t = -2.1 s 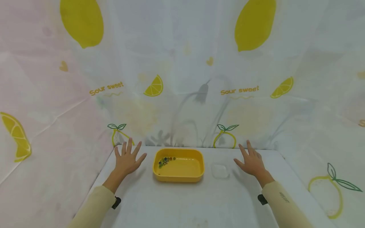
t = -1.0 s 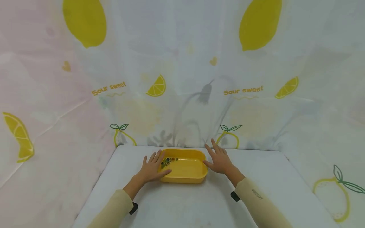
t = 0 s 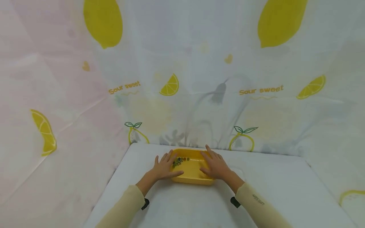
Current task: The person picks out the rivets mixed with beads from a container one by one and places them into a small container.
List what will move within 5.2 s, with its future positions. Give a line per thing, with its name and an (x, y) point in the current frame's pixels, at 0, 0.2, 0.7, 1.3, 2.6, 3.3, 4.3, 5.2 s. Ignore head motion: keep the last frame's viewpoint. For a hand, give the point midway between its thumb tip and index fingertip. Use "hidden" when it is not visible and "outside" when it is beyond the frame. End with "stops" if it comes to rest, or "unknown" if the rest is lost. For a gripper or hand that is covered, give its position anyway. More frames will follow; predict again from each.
right hand: (197, 161) (197, 161) (188, 160) (183, 163) (178, 163) stops

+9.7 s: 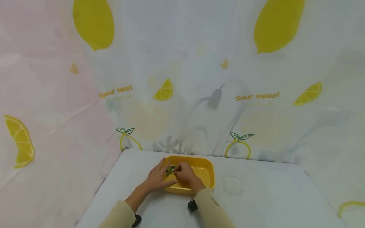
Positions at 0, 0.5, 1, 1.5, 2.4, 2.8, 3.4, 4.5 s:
small metal rivet: hidden hidden hidden (178, 167) (191, 162) (193, 157) (203, 154) (225, 154)
right hand: (172, 174) (171, 174) (171, 173) (175, 171) (187, 163) (189, 158) (200, 155) (221, 155)

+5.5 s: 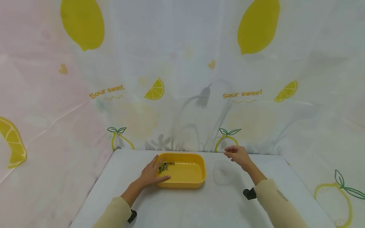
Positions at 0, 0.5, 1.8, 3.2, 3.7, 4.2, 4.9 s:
small metal rivet: (224, 151) (227, 154) (225, 164) stops
right hand: (222, 152) (224, 155) (223, 165) stops

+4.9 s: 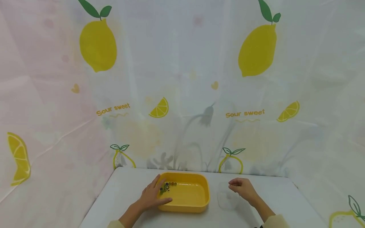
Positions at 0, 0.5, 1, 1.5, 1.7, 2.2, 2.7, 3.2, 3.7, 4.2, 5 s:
right hand: (227, 187) (226, 186) (225, 188) (225, 189) (225, 189) (224, 189) (224, 189) (224, 188) (232, 179) (241, 173) (244, 172)

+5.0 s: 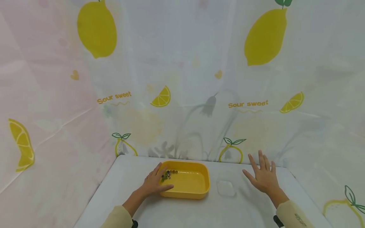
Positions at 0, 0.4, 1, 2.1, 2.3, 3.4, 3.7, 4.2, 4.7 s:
right hand: (244, 163) (240, 161) (227, 160) (206, 161) (202, 162) (186, 168) (179, 170) (170, 171) (169, 170)

